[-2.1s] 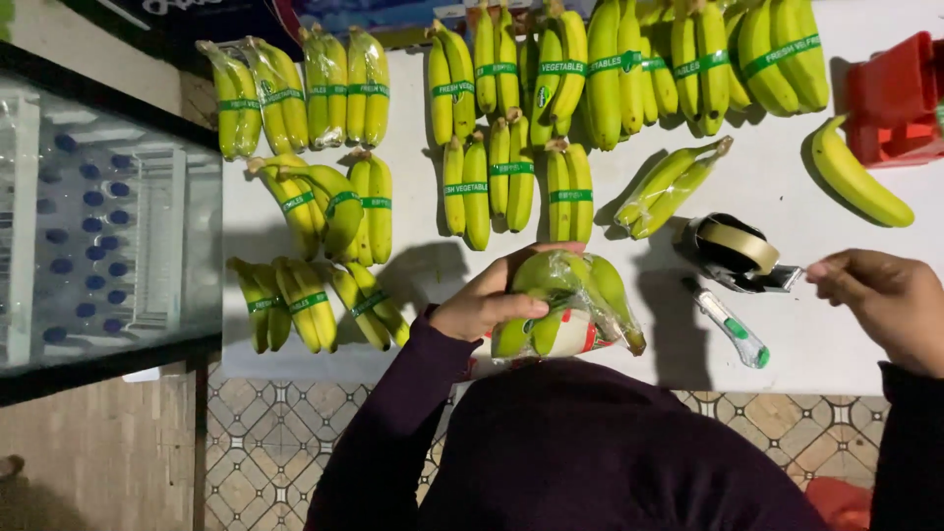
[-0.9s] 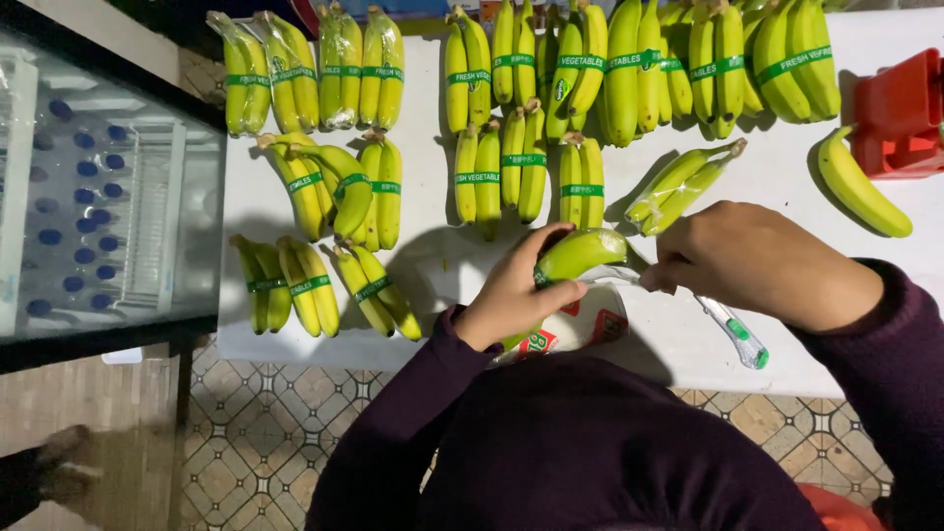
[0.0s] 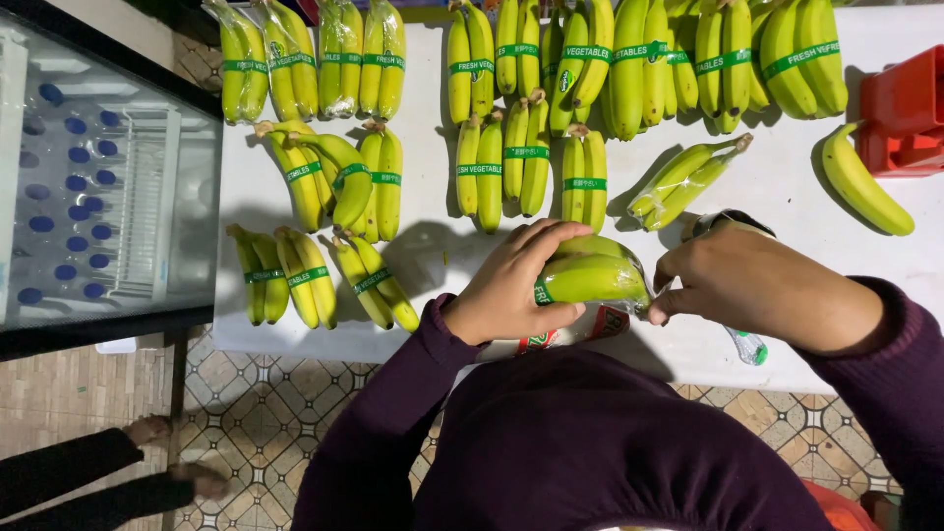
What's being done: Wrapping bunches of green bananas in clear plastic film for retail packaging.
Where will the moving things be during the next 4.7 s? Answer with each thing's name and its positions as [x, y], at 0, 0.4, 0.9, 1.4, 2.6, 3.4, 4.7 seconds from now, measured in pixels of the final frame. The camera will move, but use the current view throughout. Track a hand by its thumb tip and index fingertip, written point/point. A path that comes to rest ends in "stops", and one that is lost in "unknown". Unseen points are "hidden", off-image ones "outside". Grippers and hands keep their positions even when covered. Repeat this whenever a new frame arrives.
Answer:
film-wrapped green banana bunch: [586, 276] [594, 289] [574, 256] [572, 259] [564, 246] [538, 243] [544, 251]
black tape dispenser with clear tape: [730, 226] [730, 226] [730, 226] [730, 226] [730, 226] [746, 246] [760, 234]
left hand: [580, 305]/[590, 231] [580, 318]/[602, 241] [556, 270]/[583, 200] [567, 205]/[590, 218] [556, 195]/[580, 214] [518, 207]/[539, 219] [527, 211]/[553, 216]
right hand: [656, 319]/[681, 306] [655, 351]/[685, 310] [708, 229]/[682, 163] [626, 254]/[646, 161] [685, 231]/[639, 166] [794, 265]/[788, 265] [791, 291]/[790, 300]

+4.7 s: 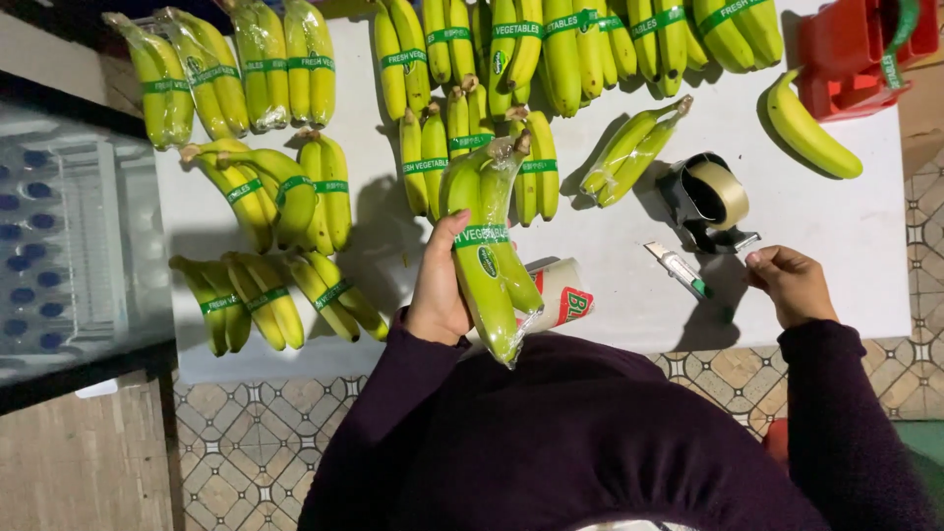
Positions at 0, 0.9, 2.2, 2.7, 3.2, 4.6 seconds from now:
film-wrapped green banana bunch: [490, 251] [543, 249] [514, 249] [533, 263] [518, 245] [509, 255]
black tape dispenser with clear tape: [710, 202] [665, 237] [665, 237] [665, 237] [665, 237] [713, 203]
left hand: [465, 213]/[496, 213] [519, 207]/[535, 221] [512, 231]/[494, 186] [507, 239]/[520, 199] [480, 211]/[555, 218] [482, 223]/[545, 235]
right hand: [749, 252]/[749, 261] [676, 206]/[660, 180] [511, 204]/[604, 67] [493, 219]/[595, 63] [612, 189]/[641, 118] [753, 255]/[753, 274]

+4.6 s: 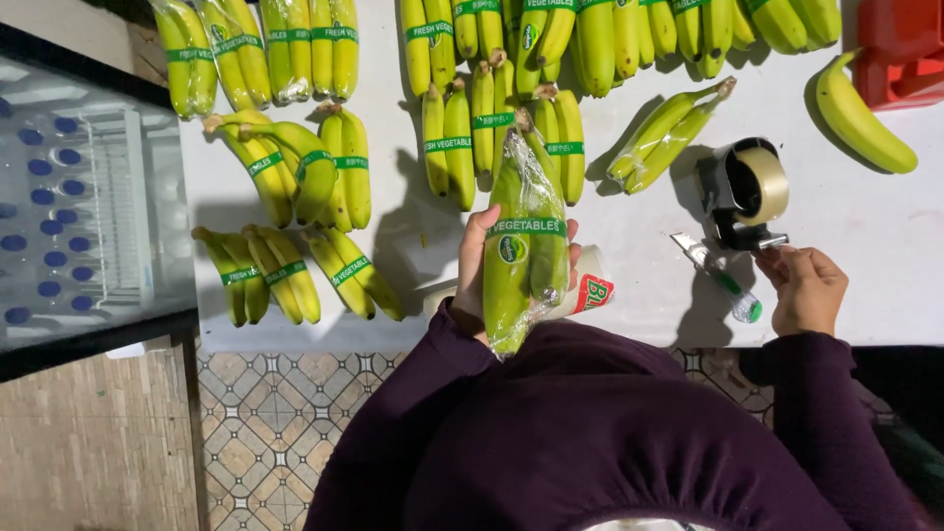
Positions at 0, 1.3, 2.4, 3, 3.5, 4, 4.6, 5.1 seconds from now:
film-wrapped green banana bunch: [525, 239] [514, 216] [534, 276] [553, 281] [558, 317] [532, 292] [517, 346] [276, 286]
left hand: [499, 205]/[564, 219] [470, 192]/[518, 176] [546, 223]/[569, 243] [581, 213]/[605, 240] [575, 205]/[607, 235] [535, 236]/[550, 284] [518, 306]/[548, 316] [279, 252]/[326, 247]
right hand: [783, 248]/[782, 268] [648, 305]/[638, 296] [565, 270]/[451, 289] [587, 280]/[507, 275] [546, 341]/[491, 240] [549, 396]/[518, 386] [527, 449]/[504, 413] [323, 370]/[234, 408]

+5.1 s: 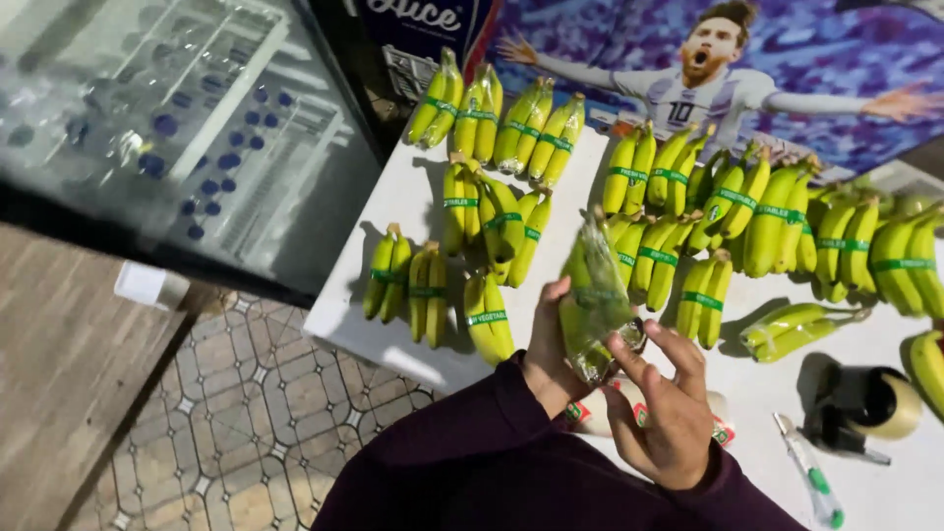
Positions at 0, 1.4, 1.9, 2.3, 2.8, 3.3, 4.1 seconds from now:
film-wrapped green banana bunch: [597, 299] [600, 150] [594, 156] stops
green banana bunch with green band: [627, 170] [627, 170] [633, 161] [635, 155] [687, 180] [838, 492] [869, 420]
roll of cling film with red labels: [642, 416] [642, 416] [642, 416] [642, 416] [642, 416] [663, 372] [764, 424]
left hand: [571, 276]/[616, 289] [420, 279]/[411, 270] [488, 267]/[483, 255] [480, 280]/[476, 270] [494, 308]/[492, 292] [639, 429]/[681, 362] [718, 459]/[746, 399]
right hand: [614, 383]/[654, 372] [597, 160]/[609, 167] [590, 206]/[637, 166] [607, 200]/[642, 171] [708, 219]/[740, 190] [759, 526]/[795, 499] [847, 475]/[870, 425]

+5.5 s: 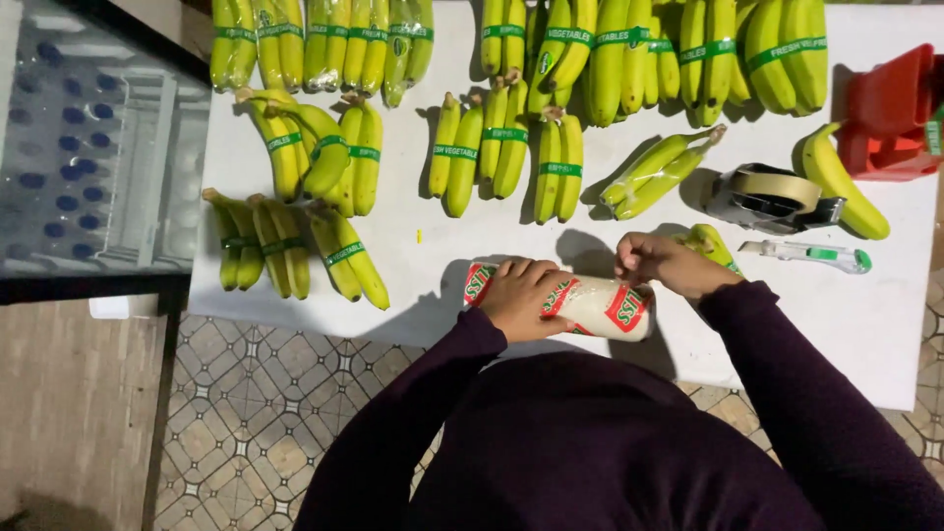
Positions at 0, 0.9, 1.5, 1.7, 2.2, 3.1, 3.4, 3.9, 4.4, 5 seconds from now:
green banana bunch with green band: [708, 251] [708, 251] [708, 251] [708, 251] [708, 251] [645, 241] [564, 273] [574, 312] [581, 340] [582, 330]
roll of cling film with red labels: [561, 299] [559, 301] [553, 305] [555, 304] [558, 320] [571, 327] [584, 324] [587, 338] [582, 328] [573, 314]
left hand: [568, 326]/[568, 276] [590, 322]/[585, 283] [538, 304]/[537, 307] [540, 293]/[545, 294] [590, 342]/[606, 316] [602, 378]/[638, 378] [610, 371]/[640, 367] [589, 375]/[652, 384] [614, 311]/[628, 300] [626, 255]/[633, 257]
right hand: [617, 264]/[613, 268] [630, 271]/[625, 280] [641, 281]/[636, 295] [642, 287]/[642, 305] [652, 307]/[653, 319] [643, 291]/[662, 214] [589, 316]/[565, 250] [606, 354]/[571, 290] [585, 339]/[566, 313] [647, 263]/[622, 304]

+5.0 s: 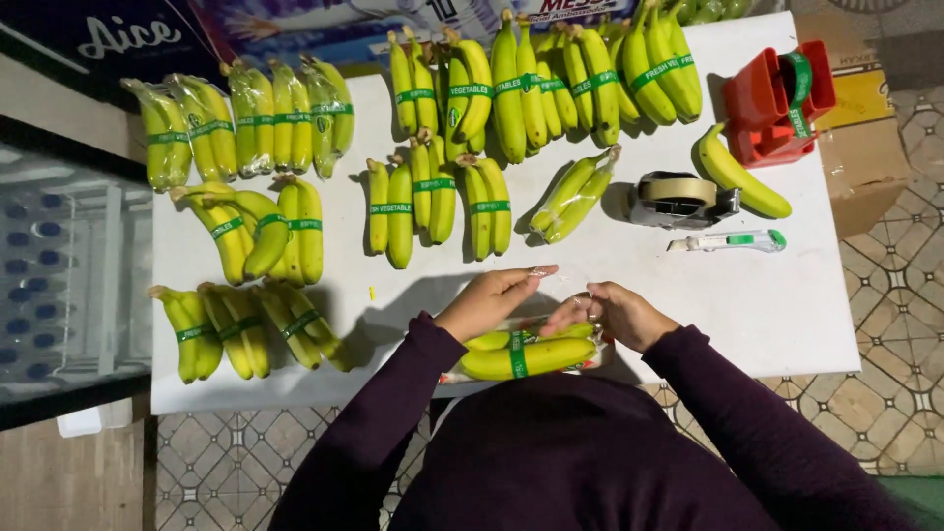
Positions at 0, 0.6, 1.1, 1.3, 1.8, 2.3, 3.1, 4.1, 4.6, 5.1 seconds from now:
left hand: [545, 275]/[556, 275] [476, 330]/[486, 300] [469, 323]/[456, 293] [485, 328]/[474, 309] [475, 399]/[459, 385] [473, 389]/[468, 374] [454, 359]/[455, 352] [448, 376]/[447, 358] [464, 309]/[479, 312] [477, 342]/[482, 351]
right hand: [568, 278]/[556, 321] [574, 299]/[557, 321] [577, 318]/[561, 339] [574, 325]/[559, 343] [585, 325]/[572, 344] [583, 335]/[571, 354] [582, 345]/[575, 366] [575, 351]/[568, 371] [577, 348]/[567, 368] [569, 302]/[566, 312]

